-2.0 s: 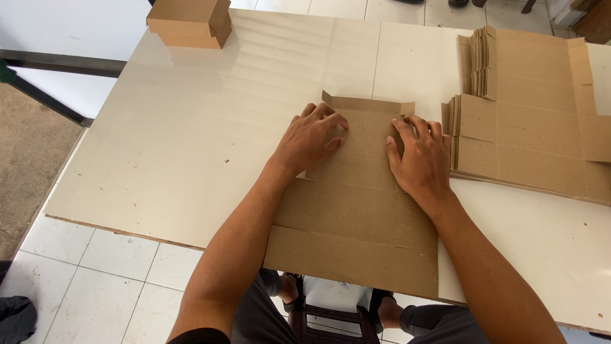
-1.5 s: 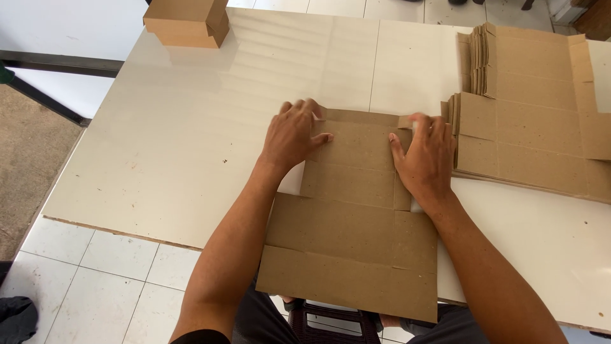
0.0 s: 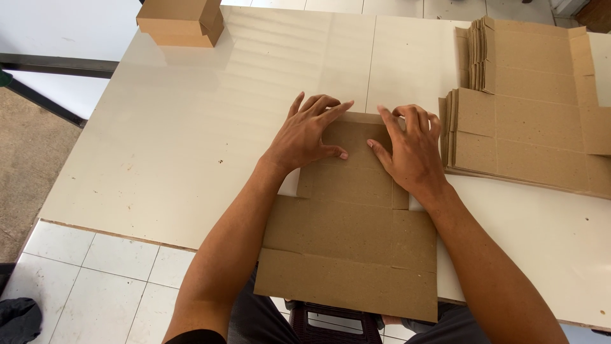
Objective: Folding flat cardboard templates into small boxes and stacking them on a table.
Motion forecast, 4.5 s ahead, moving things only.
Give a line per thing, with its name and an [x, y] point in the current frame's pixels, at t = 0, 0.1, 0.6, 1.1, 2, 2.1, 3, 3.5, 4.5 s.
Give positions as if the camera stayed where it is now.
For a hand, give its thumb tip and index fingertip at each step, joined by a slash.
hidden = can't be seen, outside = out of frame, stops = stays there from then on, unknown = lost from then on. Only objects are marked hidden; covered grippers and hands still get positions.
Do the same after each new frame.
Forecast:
left hand: [350, 159]/[350, 109] [347, 155]/[350, 118] [328, 149]/[327, 119] [324, 131]/[330, 117] [336, 153]/[342, 133] [338, 165]/[343, 133] [321, 111]/[336, 97] [322, 124]/[329, 98] [325, 127]/[332, 105]
right hand: [372, 139]/[381, 110] [372, 141]/[377, 121] [379, 142]/[386, 130] [416, 133]/[431, 131] [390, 155]/[392, 141] [386, 160]/[391, 139] [408, 125]/[396, 106] [405, 139]/[408, 106] [404, 140]/[405, 111]

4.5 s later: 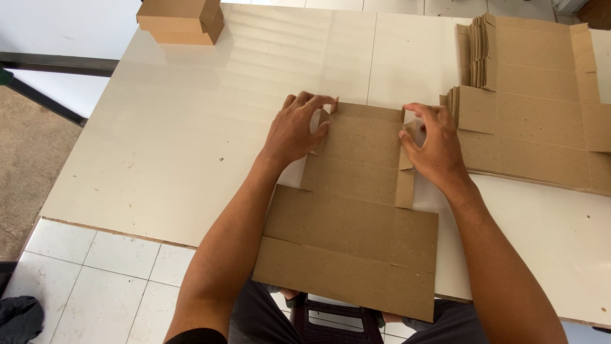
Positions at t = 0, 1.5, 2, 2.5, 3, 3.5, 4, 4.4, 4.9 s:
brown cardboard box template: [353, 199] [360, 166] [359, 168] [359, 166] [362, 165] [352, 152] [364, 140] [369, 129] [371, 129]
left hand: [325, 125]/[333, 102] [323, 104]/[340, 103] [336, 130]/[351, 122] [351, 143]/[356, 115] [306, 129]/[332, 105] [308, 108]/[300, 90] [295, 109]/[288, 111] [302, 93]/[310, 101] [347, 155]/[354, 134]
right hand: [404, 137]/[406, 108] [418, 120]/[409, 109] [427, 145]/[393, 141] [366, 149]/[370, 121] [430, 139]/[403, 117] [402, 144]/[417, 134] [415, 136]/[421, 122] [456, 101]/[439, 101] [383, 166]/[386, 137]

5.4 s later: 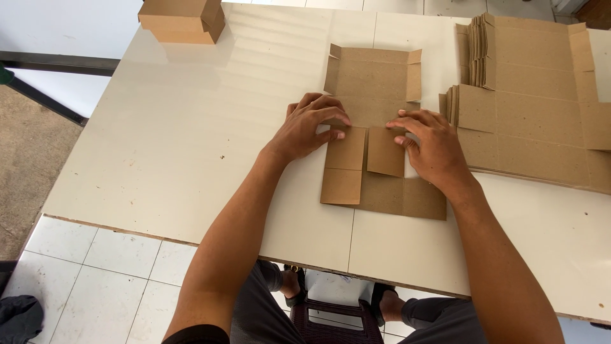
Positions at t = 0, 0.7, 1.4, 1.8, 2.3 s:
brown cardboard box template: [369, 129] [369, 132] [365, 117] stops
left hand: [345, 137]/[348, 124] [321, 121]/[333, 111] [297, 153]/[334, 143] [326, 163]/[326, 155] [338, 172]/[346, 131]
right hand: [396, 138]/[390, 125] [436, 139]/[421, 114] [410, 178]/[434, 115] [422, 126]/[413, 118] [377, 185]/[380, 143]

